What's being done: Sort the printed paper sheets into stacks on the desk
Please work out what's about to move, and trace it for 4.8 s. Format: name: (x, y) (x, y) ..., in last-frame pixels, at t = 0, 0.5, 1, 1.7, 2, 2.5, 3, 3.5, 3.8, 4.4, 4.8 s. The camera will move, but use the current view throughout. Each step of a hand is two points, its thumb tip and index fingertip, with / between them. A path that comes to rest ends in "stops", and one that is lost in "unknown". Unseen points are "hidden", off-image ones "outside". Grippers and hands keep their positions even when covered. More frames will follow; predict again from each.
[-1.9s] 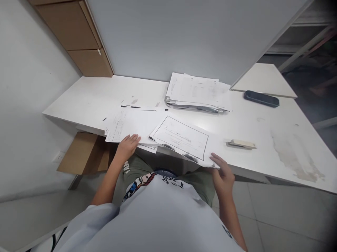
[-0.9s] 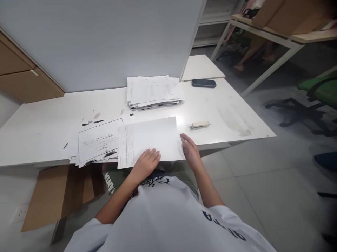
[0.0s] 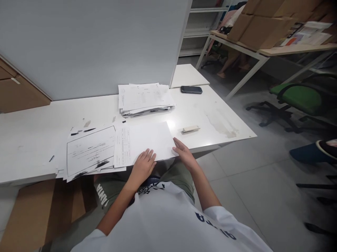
mostly blank sheet with a text strip: (144, 143) (151, 143) (156, 142) (159, 141) (159, 141) (155, 133) (90, 48) (149, 95) stops
bordered certificate sheet: (91, 152) (91, 152) (91, 152) (91, 152) (91, 152) (91, 152) (91, 152) (91, 152) (91, 152) (118, 154) (142, 152)
sheet with QR code and round seal: hidden hidden hidden hidden hidden hidden hidden hidden hidden (76, 162) (95, 158)
left hand: (155, 162)/(157, 155) (154, 159)/(162, 154) (161, 158)/(168, 151) (167, 158)/(173, 153) (164, 159)/(173, 152) (142, 143)/(154, 139) (92, 80)/(83, 68) (149, 108)/(151, 99) (123, 130)/(121, 120) (132, 170)/(140, 162) (118, 178)/(116, 165)
right hand: (172, 146)/(172, 137) (193, 135)/(190, 128) (193, 135)/(186, 128) (193, 136)/(186, 130) (193, 133)/(185, 131) (190, 133)/(185, 130) (190, 133)/(185, 129) (192, 134)/(187, 131) (194, 137)/(189, 133) (163, 162)/(161, 165) (169, 161)/(172, 162)

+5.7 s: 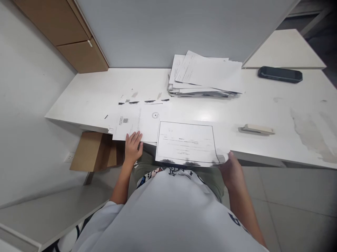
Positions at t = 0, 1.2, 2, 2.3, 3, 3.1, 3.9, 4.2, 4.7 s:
bordered certificate sheet: (188, 143) (217, 132) hidden hidden hidden hidden hidden hidden hidden
sheet with QR code and round seal: (138, 123) (187, 121) (195, 124) (196, 125) (197, 128) (197, 128) (200, 126) (199, 124) (205, 121)
left hand: (142, 142)/(143, 134) (176, 140)/(183, 139) (180, 138)/(191, 135) (179, 138)/(190, 135) (184, 142)/(194, 138) (186, 143)/(197, 140) (204, 147)/(213, 139) (206, 145)/(216, 135) (217, 146)/(225, 135)
right hand: (228, 152)/(220, 151) (223, 162)/(224, 161) (220, 152)/(213, 153) (219, 149)/(212, 148) (228, 150)/(218, 151) (232, 152)/(221, 151) (268, 141)/(270, 136) (255, 134)/(253, 123) (253, 137)/(250, 121)

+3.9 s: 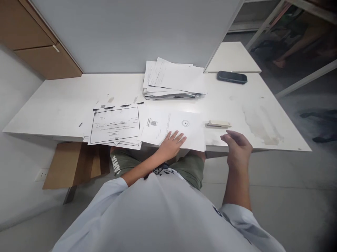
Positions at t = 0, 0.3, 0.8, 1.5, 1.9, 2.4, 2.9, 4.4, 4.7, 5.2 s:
sheet with QR code and round seal: (173, 128) (172, 126) (178, 123) (179, 121) (184, 91) outside (179, 71) (173, 78) stops
bordered certificate sheet: (115, 125) (115, 125) (115, 125) (115, 125) (115, 125) (115, 125) (115, 125) (97, 119) (99, 117) (97, 116)
white sheet with printed heading: hidden hidden hidden hidden hidden hidden hidden (133, 124) (133, 124) (126, 114)
left hand: (179, 147)/(186, 138) (180, 144)/(188, 135) (190, 144)/(195, 134) (189, 133)/(190, 130) (156, 85)/(155, 95) (177, 44)/(179, 37) (165, 83)/(165, 77) (128, 135)/(119, 117) (129, 136)/(120, 120) (117, 124)/(116, 117)
right hand: (225, 136)/(227, 131) (217, 130)/(215, 121) (217, 133)/(212, 120) (214, 133)/(212, 120) (213, 128)/(217, 116) (213, 127)/(217, 114) (212, 128)/(217, 116) (213, 131)/(221, 120) stops

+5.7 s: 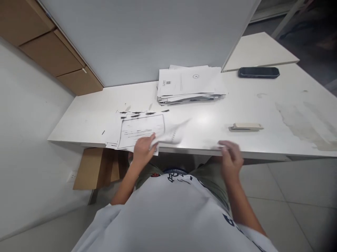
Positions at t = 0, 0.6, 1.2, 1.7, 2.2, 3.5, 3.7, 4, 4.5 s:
bordered certificate sheet: (141, 130) (161, 132) (162, 134) (161, 141) (177, 141) (205, 121) (188, 132) (189, 134) (203, 131)
white sheet with printed heading: (171, 133) (193, 156) (195, 152) (197, 140) hidden hidden hidden hidden hidden
left hand: (156, 143)/(156, 135) (183, 156)/(184, 148) (183, 151)/(185, 147) (181, 152)/(183, 141) (199, 158)/(204, 141) (167, 130)/(164, 126) (160, 130)/(157, 124) (161, 130)/(157, 119) (174, 129)/(169, 118)
right hand: (223, 147)/(220, 140) (204, 156)/(202, 148) (205, 152)/(205, 144) (205, 140)/(204, 131) (206, 135)/(203, 129) (242, 130)/(243, 129) (229, 137)/(234, 129) (225, 139)/(226, 133) (251, 137)/(251, 131)

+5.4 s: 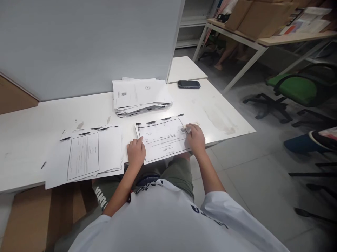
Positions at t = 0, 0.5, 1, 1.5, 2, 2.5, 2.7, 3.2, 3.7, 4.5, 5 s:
bordered certificate sheet: (162, 139) (162, 139) (142, 103) (141, 93) (140, 96) stops
sheet with small framed text: (83, 155) (83, 155) (83, 155) (83, 155) (87, 161) (133, 162) (139, 165) (147, 162) (128, 155) (103, 155) (107, 158)
left hand: (141, 144)/(143, 138) (141, 144)/(145, 140) (112, 102)/(117, 102) (122, 97)/(120, 93) (76, 159)/(68, 156) (119, 162)/(110, 154) (107, 163)/(99, 156) (113, 171)/(103, 160) (80, 168)/(76, 163) (76, 167)/(77, 167) (83, 170)/(78, 167)
right hand: (191, 134)/(185, 126) (187, 129)/(183, 128) (188, 130)/(183, 122) (189, 130)/(185, 123) (193, 134)/(190, 123) (160, 162)/(161, 165) (161, 170)/(165, 175) (171, 154)/(171, 152) (147, 133)/(147, 131) (140, 133)/(135, 126) (139, 136)/(134, 130)

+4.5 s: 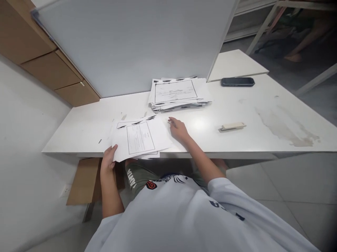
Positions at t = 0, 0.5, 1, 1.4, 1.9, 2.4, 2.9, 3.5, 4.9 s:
sheet with small framed text: (140, 138) (143, 140) (175, 125) (187, 129) (189, 137) (202, 134) (201, 134) (199, 135) (179, 90)
left hand: (119, 144)/(120, 144) (124, 147)/(121, 144) (147, 135)/(143, 130) (156, 134)/(149, 126) (157, 136)/(152, 126) (170, 140)/(169, 131) (171, 139)/(170, 132) (171, 140)/(171, 137) (141, 116)/(142, 108)
right hand: (172, 126)/(168, 119) (170, 128)/(167, 122) (206, 127)/(205, 121) (218, 135)/(219, 125) (218, 138)/(214, 133) (234, 134)/(229, 125) (233, 130)/(224, 122) (231, 132)/(224, 126) (227, 125)/(226, 122)

